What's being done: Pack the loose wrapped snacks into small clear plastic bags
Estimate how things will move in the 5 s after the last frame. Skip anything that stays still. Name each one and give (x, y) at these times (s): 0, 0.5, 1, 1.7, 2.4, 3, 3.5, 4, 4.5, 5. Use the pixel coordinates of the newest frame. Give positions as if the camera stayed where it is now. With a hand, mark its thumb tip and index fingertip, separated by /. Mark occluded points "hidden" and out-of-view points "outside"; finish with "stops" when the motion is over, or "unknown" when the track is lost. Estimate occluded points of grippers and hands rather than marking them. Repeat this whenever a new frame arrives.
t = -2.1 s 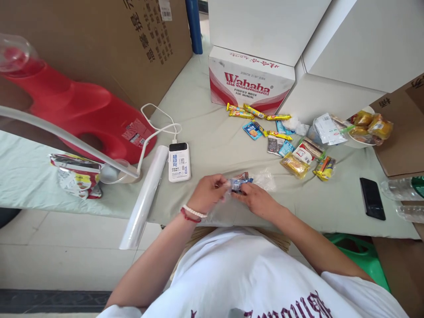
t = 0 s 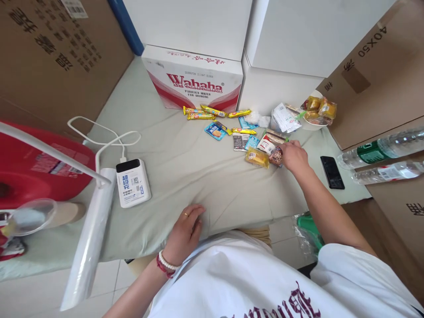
brown snack packet in clear plastic bag: (276, 155) (286, 160) stops
clear plastic bag: (255, 117) (255, 117) (257, 117) (236, 166) (207, 190) (209, 189) (204, 194) (205, 183) (217, 181) (203, 191)
small folded clear plastic bag: hidden hidden hidden (244, 160) (252, 134) stops
left hand: (197, 221)/(206, 212) (196, 226)/(206, 221) (192, 227)/(202, 224) (211, 199)/(214, 191) (201, 192)/(206, 193) (189, 199)/(188, 200) (188, 200)/(187, 200) (180, 194)/(178, 195) (186, 194)/(189, 199) (210, 191)/(207, 196)
right hand: (281, 152)/(277, 151) (256, 159)/(255, 149) (260, 119)/(256, 119) (248, 164)/(251, 164) (250, 152)/(256, 143) (229, 182)/(233, 181) (215, 190)/(218, 184) (239, 179)/(240, 177) (213, 188)/(212, 190) (227, 207)/(222, 208)

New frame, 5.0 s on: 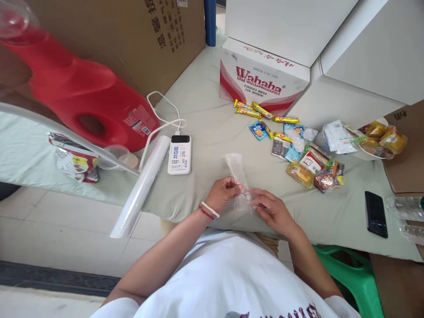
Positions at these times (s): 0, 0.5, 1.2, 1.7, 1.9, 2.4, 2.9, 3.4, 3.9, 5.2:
clear plastic bag: (238, 183) (244, 186) (254, 192) (249, 192) (246, 192) (246, 199) (249, 203) (251, 192) (252, 198) (247, 205)
left hand: (245, 186)/(239, 189) (249, 196)/(243, 197) (260, 202)/(252, 208) (239, 196)/(236, 200) (227, 196)/(225, 201) (235, 194)/(231, 204) (232, 173)/(230, 181) (235, 173)/(234, 176) (237, 178)/(240, 167) (240, 181)/(237, 180)
right hand: (256, 207)/(251, 205) (243, 180)/(244, 185) (254, 175)/(256, 181) (260, 192)/(260, 192) (264, 193)/(263, 194) (244, 168)/(240, 169) (260, 179)/(262, 184) (265, 178)/(267, 183) (271, 174)/(271, 169) (243, 174)/(246, 170)

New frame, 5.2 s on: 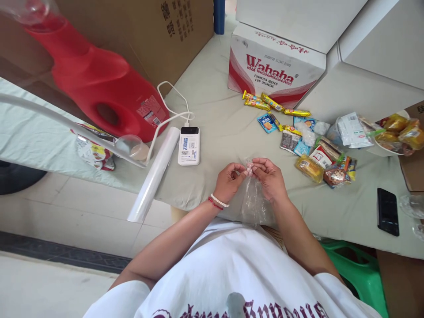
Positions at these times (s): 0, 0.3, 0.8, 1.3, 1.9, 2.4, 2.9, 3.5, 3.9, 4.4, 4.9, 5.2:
clear plastic bag: (254, 196) (256, 192) (259, 191) (265, 177) (263, 168) (256, 158) (249, 167) (262, 174) (260, 171) (255, 174) (253, 169) (248, 174)
left hand: (248, 172)/(244, 172) (247, 171)/(246, 172) (253, 169)/(250, 171) (233, 162)/(227, 165) (235, 166)/(229, 165) (230, 169)/(228, 160) (226, 175)/(234, 174) (226, 176)/(232, 168) (222, 176)/(233, 169) (228, 168)/(233, 163) (232, 176)/(235, 171) (228, 196)/(231, 175)
right hand: (252, 166)/(254, 161) (253, 168)/(257, 161) (254, 170)/(257, 163) (295, 165)/(298, 162) (298, 162)/(300, 159) (280, 151)/(282, 135) unknown

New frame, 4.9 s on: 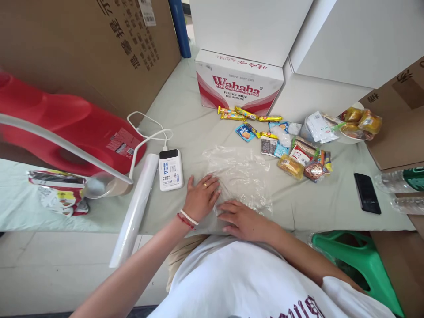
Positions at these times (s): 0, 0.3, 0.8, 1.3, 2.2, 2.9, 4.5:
dark snack packet with white edges: (269, 147) (268, 145) (266, 142) (232, 188) (229, 191) stops
light blue snack packet: (282, 151) (282, 151) (282, 151) (282, 151) (278, 145) (234, 187) hidden
left hand: (219, 191)/(222, 185) (219, 212)/(219, 190) (220, 216)/(221, 190) (221, 216)/(218, 188) (212, 208)/(212, 189) stops
right hand: (224, 227)/(218, 218) (269, 150)/(272, 151) (272, 149)/(271, 149) (237, 200)/(233, 188) (278, 152)/(277, 152) (248, 196)/(239, 194) (255, 131)/(254, 125)

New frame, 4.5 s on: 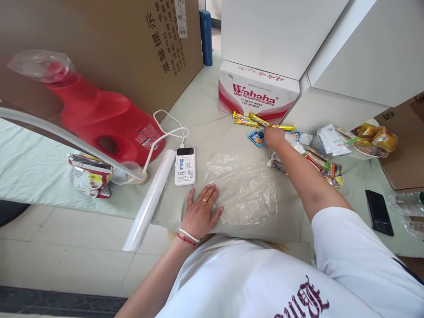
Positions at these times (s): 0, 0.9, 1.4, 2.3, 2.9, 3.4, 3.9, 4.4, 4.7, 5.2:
clear plastic bag: (241, 188) (241, 188) (241, 188) (237, 189) (232, 181) (236, 178) (237, 175) (237, 186) stops
dark snack packet with white edges: (275, 162) (276, 161) (229, 188) (240, 186) (242, 184) (243, 184) (244, 183) (235, 186) (238, 186) (239, 186)
light blue snack packet: hidden (284, 159) (238, 186) (279, 163) stops
left hand: (220, 206)/(221, 189) (220, 206)/(219, 186) (221, 210)/(219, 186) (210, 216)/(215, 207) (203, 188)/(204, 186) (233, 190)/(236, 180) (233, 189)/(235, 181) (221, 188)/(218, 179) (209, 196)/(214, 200) (219, 194)/(216, 198)
right hand: (266, 138)/(266, 132) (281, 167)/(281, 153) (239, 197)/(233, 178) (259, 221)/(255, 212) (255, 173)/(256, 177) (260, 172)/(260, 175) (233, 160)/(231, 156) (247, 194)/(242, 195) (247, 193)/(240, 191) (245, 199)/(239, 193)

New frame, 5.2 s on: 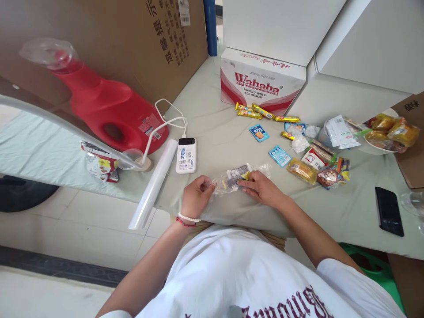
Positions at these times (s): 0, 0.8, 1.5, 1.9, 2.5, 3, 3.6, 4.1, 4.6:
clear plastic bag: (235, 179) (247, 173) (248, 173) (246, 170) (241, 167) (255, 187) (319, 188) stops
dark snack packet with white edges: (238, 178) (247, 173) (248, 174) (246, 171) (241, 168) (255, 187) (317, 189) stops
small folded clear plastic bag: (300, 143) (300, 143) (300, 143) (300, 143) (300, 143) (300, 143) (300, 143) (301, 144) (254, 161)
left hand: (217, 184)/(214, 187) (243, 184)/(249, 176) (245, 175)/(250, 175) (243, 173)/(246, 178) (226, 167)/(225, 163) (257, 184)/(256, 184) (228, 189)/(230, 189) (204, 197)/(208, 188) (205, 196)/(207, 189)
right hand: (243, 191)/(237, 184) (262, 170)/(262, 170) (256, 173)/(256, 173) (248, 170)/(244, 170) (238, 178)/(240, 168) (264, 184)/(261, 179) (327, 187)/(336, 185) (306, 152)/(307, 151) (256, 158)/(258, 159)

